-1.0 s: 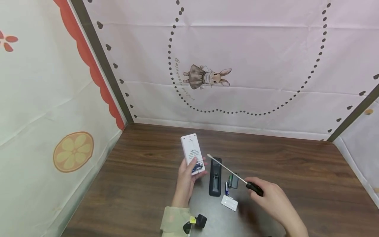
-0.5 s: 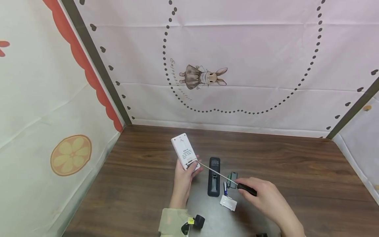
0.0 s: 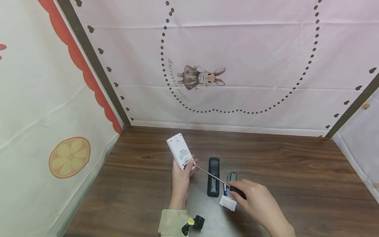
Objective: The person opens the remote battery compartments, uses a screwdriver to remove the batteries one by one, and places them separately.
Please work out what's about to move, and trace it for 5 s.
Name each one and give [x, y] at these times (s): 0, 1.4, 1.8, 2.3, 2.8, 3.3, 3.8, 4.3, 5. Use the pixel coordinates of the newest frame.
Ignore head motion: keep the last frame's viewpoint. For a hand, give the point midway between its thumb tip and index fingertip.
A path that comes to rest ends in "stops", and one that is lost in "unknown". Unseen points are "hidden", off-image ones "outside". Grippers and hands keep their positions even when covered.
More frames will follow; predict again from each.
screwdriver with black and yellow handle: [226, 184] [229, 185] [232, 184] [232, 184] [235, 178] [225, 188] [220, 191] [209, 191] [209, 192]
left hand: [179, 155] [181, 157] [181, 157] [180, 156] [176, 155] [172, 154] [170, 154] [167, 156] [169, 157]
right hand: [221, 188] [224, 187] [226, 186] [226, 185] [228, 180] [219, 190] [214, 194] [207, 196] [208, 198]

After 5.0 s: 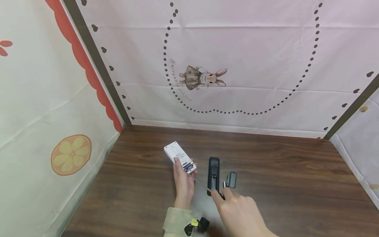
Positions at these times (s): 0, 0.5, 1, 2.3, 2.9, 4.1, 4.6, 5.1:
white remote control: [180, 157] [181, 157] [178, 158] [186, 159] [186, 159] [198, 159] [203, 161] [210, 164]
screwdriver with black and yellow handle: [210, 191] [212, 192] [213, 194] [256, 169] [258, 170] stops
left hand: [170, 156] [172, 156] [169, 156] [181, 157] [179, 156] [190, 162] [194, 164] [195, 165]
right hand: [209, 196] [210, 197] [210, 198] [249, 171] stops

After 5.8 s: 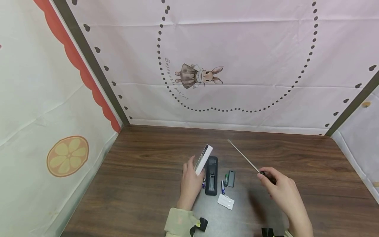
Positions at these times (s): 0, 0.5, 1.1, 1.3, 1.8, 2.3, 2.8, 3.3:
white remote control: [203, 161] [195, 158] [194, 165] [195, 166] [197, 166] [199, 168] [199, 171] [199, 171]
screwdriver with black and yellow handle: [257, 169] [257, 170] [259, 170] [257, 172] [246, 178] [248, 182] [247, 186] [248, 185]
blue battery: [204, 184] [205, 176] stops
left hand: [191, 162] [188, 160] [187, 166] [186, 166] [186, 165] [188, 166] stops
right hand: [249, 172] [249, 172] [250, 171] [249, 173] [239, 179] [240, 182] stops

